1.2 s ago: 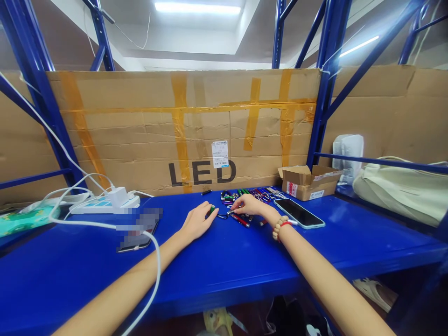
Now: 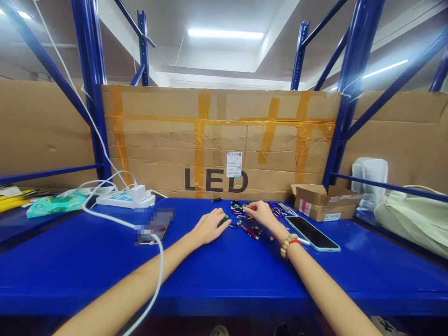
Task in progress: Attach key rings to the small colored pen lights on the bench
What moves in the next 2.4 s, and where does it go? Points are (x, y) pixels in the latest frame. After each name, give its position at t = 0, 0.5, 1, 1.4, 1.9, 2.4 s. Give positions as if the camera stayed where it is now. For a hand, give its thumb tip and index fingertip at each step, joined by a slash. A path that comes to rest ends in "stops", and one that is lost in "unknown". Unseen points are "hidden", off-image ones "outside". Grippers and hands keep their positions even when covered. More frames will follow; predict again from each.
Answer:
green pen light: (223, 220) (225, 218) (225, 214) (224, 213) (235, 217) (214, 205)
small silver key ring cap: (243, 207) (246, 208) (229, 207) (228, 209) (232, 271) hidden
left hand: (230, 220)/(225, 226) (230, 218)/(225, 225) (229, 215)/(230, 219) (225, 213)/(228, 217) (232, 219)/(234, 221) (216, 207)/(217, 208)
right hand: (243, 208)/(246, 216) (246, 212)/(244, 210) (230, 208)/(228, 206) (228, 210)/(226, 209) (229, 218)/(229, 221) (228, 221)/(227, 218)

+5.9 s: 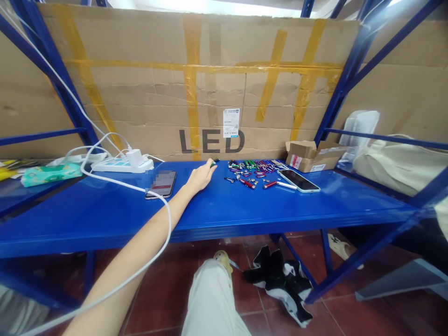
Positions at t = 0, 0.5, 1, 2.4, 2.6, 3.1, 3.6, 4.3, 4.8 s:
green pen light: (213, 165) (213, 166) (213, 166) (213, 171) (217, 172) (225, 171) (222, 171) (220, 172) (216, 170)
left hand: (216, 166)/(215, 167) (216, 167)/(215, 168) (216, 167)/(216, 170) (218, 170)/(212, 179) (223, 171)/(215, 180) (229, 171)/(232, 173) (227, 170)/(228, 174) (225, 171)/(225, 176) (220, 166)/(220, 174)

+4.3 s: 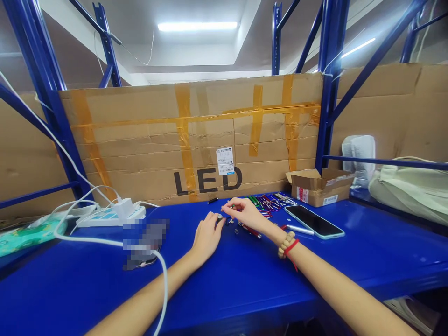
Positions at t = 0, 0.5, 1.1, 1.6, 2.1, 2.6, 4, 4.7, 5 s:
green pen light: (218, 220) (212, 218) (219, 222) (221, 225) (227, 227) (221, 223) (223, 222) (223, 223) (219, 220)
small silver metal piece: hidden (234, 233) (224, 213) (226, 219) hidden hidden hidden hidden hidden
left hand: (223, 219)/(224, 224) (217, 213)/(218, 222) (226, 218)/(228, 223) (227, 223)/(228, 230) (229, 226)/(231, 231) (228, 219)/(228, 228) (230, 218)/(229, 229) (231, 219)/(230, 229) (227, 215)/(227, 225)
right hand: (222, 209)/(222, 213) (234, 235)/(236, 232) (224, 212)/(224, 213) (226, 218)/(231, 225) (227, 219)/(243, 234) (248, 199)/(256, 210) (251, 227)/(254, 224) (246, 214)/(245, 213) (246, 217)/(244, 215)

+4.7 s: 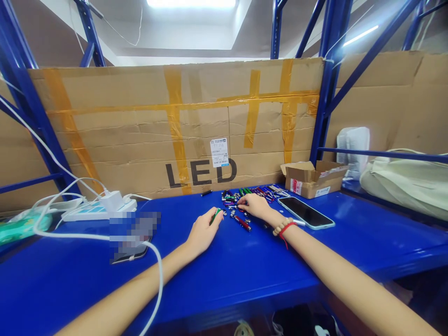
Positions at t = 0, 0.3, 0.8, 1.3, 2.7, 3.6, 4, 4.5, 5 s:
green pen light: (215, 216) (211, 212) (212, 216) (212, 215) (216, 215) (216, 212) (220, 217) (220, 212) (205, 207)
small silver metal piece: hidden hidden hidden (237, 211) (230, 197) (222, 210) hidden hidden hidden
left hand: (223, 211)/(222, 221) (219, 207)/(219, 218) (218, 212)/(216, 219) (218, 212)/(216, 219) (221, 213)/(220, 219) (218, 213)/(223, 215) (220, 220)/(225, 222) (221, 214)/(226, 217) (210, 205)/(211, 209)
right hand: (239, 206)/(238, 205) (239, 209)/(237, 207) (240, 211)/(237, 209) (238, 211)/(238, 211) (229, 197)/(228, 198) (221, 209)/(224, 214) (223, 216)/(231, 226) (221, 206)/(230, 221) (242, 203)/(248, 215)

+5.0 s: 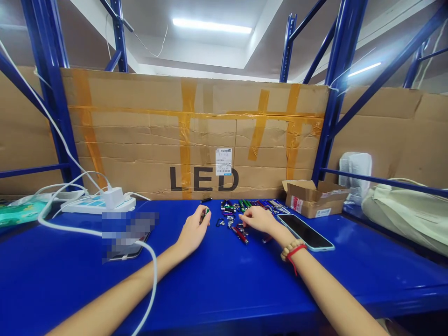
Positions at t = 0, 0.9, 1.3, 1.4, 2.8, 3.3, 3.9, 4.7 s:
green pen light: (205, 214) (209, 219) (209, 220) (210, 219) (214, 221) (215, 221) (220, 230) (217, 223)
small silver metal piece: hidden (246, 219) (245, 210) (244, 208) (220, 216) (219, 217) (224, 231) hidden
left hand: (210, 212)/(210, 216) (215, 218)/(216, 219) (216, 219)/(216, 218) (216, 220)/(217, 219) (216, 222)/(217, 224) (215, 223)/(217, 228) (218, 233)/(220, 235) (217, 224)/(217, 225)
right hand: (241, 214)/(247, 227) (248, 220)/(245, 221) (248, 217)/(243, 211) (246, 215)/(241, 211) (221, 218)/(220, 216) (219, 218)/(219, 217) (224, 230)/(230, 235) (222, 223)/(229, 227)

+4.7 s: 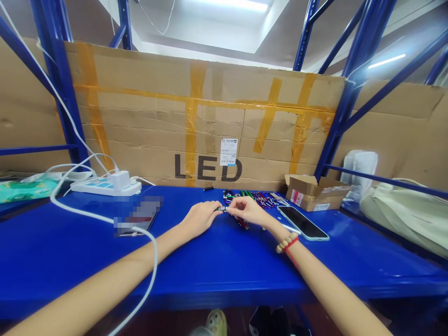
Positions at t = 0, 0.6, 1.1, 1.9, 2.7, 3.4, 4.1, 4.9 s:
green pen light: (221, 209) (212, 203) (212, 204) (210, 204) (213, 208) (218, 208) (221, 212) (223, 215)
small silver key ring cap: hidden hidden (235, 207) (238, 206) (234, 199) (223, 207) (225, 211) (226, 214)
left hand: (221, 210)/(220, 211) (216, 203)/(215, 203) (216, 203)/(215, 204) (216, 203)/(215, 204) (220, 209)/(216, 211) (220, 209)/(223, 212) (223, 212)/(226, 216) (223, 216)/(225, 220)
right hand: (226, 209)/(232, 213) (240, 204)/(243, 208) (239, 208)/(235, 207) (239, 210)/(239, 207) (235, 202)/(234, 199) (225, 207)/(224, 205) (225, 210)/(225, 211) (226, 215)/(231, 227)

